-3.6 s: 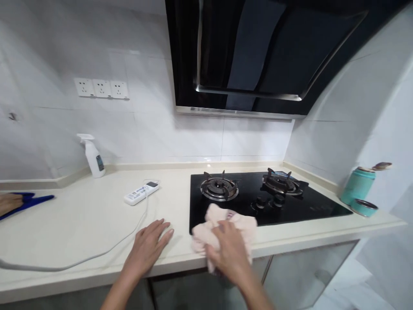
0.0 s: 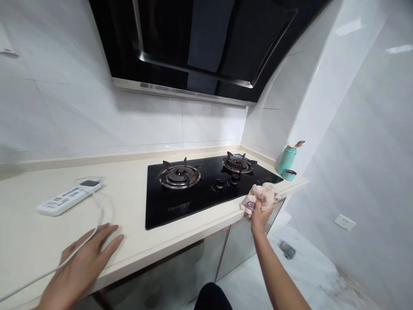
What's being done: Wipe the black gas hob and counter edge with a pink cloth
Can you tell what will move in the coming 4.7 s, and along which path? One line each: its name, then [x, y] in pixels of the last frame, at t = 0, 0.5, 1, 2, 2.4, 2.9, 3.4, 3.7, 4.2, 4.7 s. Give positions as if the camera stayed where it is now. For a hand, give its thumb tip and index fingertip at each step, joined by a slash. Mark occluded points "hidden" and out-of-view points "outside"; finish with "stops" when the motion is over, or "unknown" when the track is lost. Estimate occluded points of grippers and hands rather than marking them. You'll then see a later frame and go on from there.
pink cloth: [247, 203] [200, 237] [224, 241] [116, 270] [171, 254] [234, 220] [165, 235] [169, 236] [160, 238] outside
left hand: [117, 237]/[116, 228] [117, 238]/[118, 228] [116, 239]/[117, 229] [113, 239]/[116, 230] [116, 240]/[116, 231] [117, 240]/[117, 231] [111, 238]/[114, 231] [146, 222]/[144, 207] [184, 250]/[179, 232] [50, 308]/[41, 275]

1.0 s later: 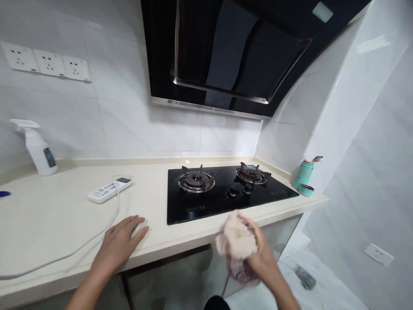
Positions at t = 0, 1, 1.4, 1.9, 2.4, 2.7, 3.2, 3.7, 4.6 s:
pink cloth: [237, 245] [146, 252] [189, 249] [247, 227] [185, 230] [189, 231] [180, 233] [68, 273] [175, 240]
left hand: [145, 228]/[144, 220] [142, 227]/[143, 221] [145, 228]/[144, 222] [146, 228]/[144, 222] [142, 226]/[143, 221] [172, 215]/[169, 203] [200, 247]/[196, 230] [95, 275]/[91, 247] [190, 253]/[191, 238]
right hand: [243, 247]/[242, 222] [142, 270]/[142, 247] [197, 250]/[194, 239] [251, 233]/[249, 221] [191, 228]/[188, 207] [212, 205]/[212, 201] [212, 208]/[213, 202] stops

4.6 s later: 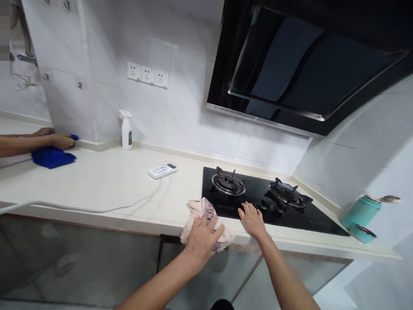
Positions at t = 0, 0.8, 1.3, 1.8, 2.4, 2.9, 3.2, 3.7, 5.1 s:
pink cloth: [205, 224] [172, 219] [188, 194] [191, 195] [190, 217] [202, 196] [208, 198] [209, 204] [208, 199]
left hand: [216, 240]/[219, 227] [188, 220]/[191, 214] [200, 187]/[199, 182] [202, 191]/[200, 187] [207, 211]/[207, 206] [216, 185]/[215, 186] [219, 184]/[220, 185] [218, 212]/[216, 188] [224, 199]/[219, 187]

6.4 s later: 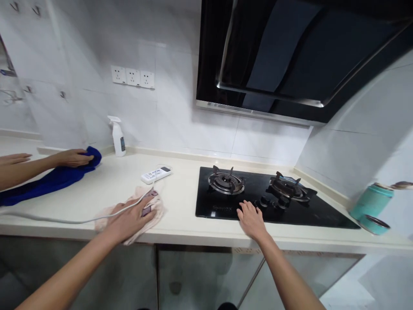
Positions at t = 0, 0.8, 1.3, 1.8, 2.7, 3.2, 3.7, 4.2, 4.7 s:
pink cloth: [134, 214] [223, 229] [176, 229] [188, 233] [209, 239] [137, 234] [165, 237] [221, 240] [195, 238]
left hand: [154, 210]/[154, 196] [247, 257]/[249, 229] [183, 246]/[194, 219] unknown
right hand: [239, 211]/[240, 204] [247, 215]/[240, 205] [239, 211]/[239, 204] stops

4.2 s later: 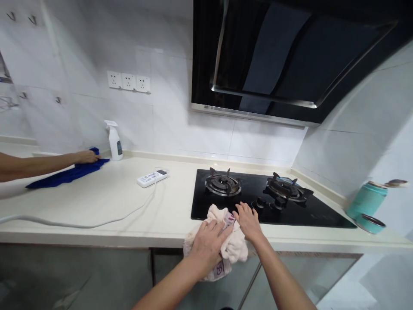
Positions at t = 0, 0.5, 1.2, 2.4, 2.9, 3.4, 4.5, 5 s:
pink cloth: [217, 243] [190, 242] [149, 240] [153, 224] [148, 210] hidden [185, 239] [209, 239]
left hand: [225, 248]/[232, 229] [190, 243]/[196, 224] [135, 244]/[144, 232] [170, 213]/[168, 204] [161, 202]/[158, 195] unknown

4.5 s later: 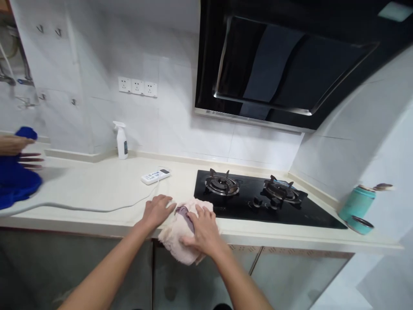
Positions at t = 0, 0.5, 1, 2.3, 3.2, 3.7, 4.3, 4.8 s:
pink cloth: [186, 231] [208, 233] [303, 242] [270, 232] [310, 217] [274, 224] [214, 211] [196, 225]
right hand: [181, 242]/[188, 214] [215, 247]/[215, 228] [303, 249]/[301, 232] [269, 249]/[271, 225] [304, 210]/[309, 204] [266, 214]/[267, 207] [204, 205]/[205, 195] [192, 232]/[189, 217]

